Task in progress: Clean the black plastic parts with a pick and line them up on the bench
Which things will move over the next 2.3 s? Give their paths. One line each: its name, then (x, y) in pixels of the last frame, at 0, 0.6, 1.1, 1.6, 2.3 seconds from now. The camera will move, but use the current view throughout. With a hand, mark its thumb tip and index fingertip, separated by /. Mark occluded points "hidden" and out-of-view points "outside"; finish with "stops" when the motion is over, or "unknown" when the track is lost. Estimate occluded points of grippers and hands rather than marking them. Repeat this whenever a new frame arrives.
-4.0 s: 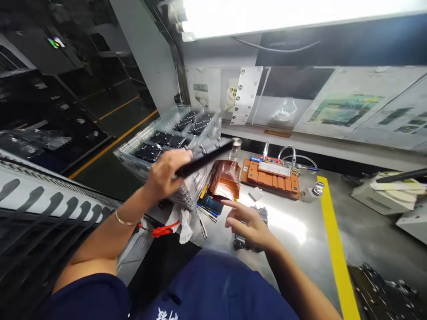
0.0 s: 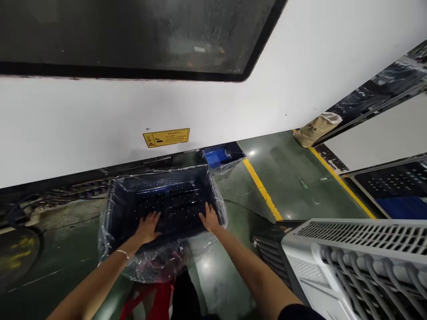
clear plastic tray of black parts: (170, 206) (167, 202) (187, 206) hidden hidden
left hand: (162, 231)/(161, 213) (177, 223)/(181, 215) (194, 219)/(193, 217) outside unknown
right hand: (199, 213)/(202, 205) (196, 238)/(198, 234) (200, 246)/(197, 254) outside unknown

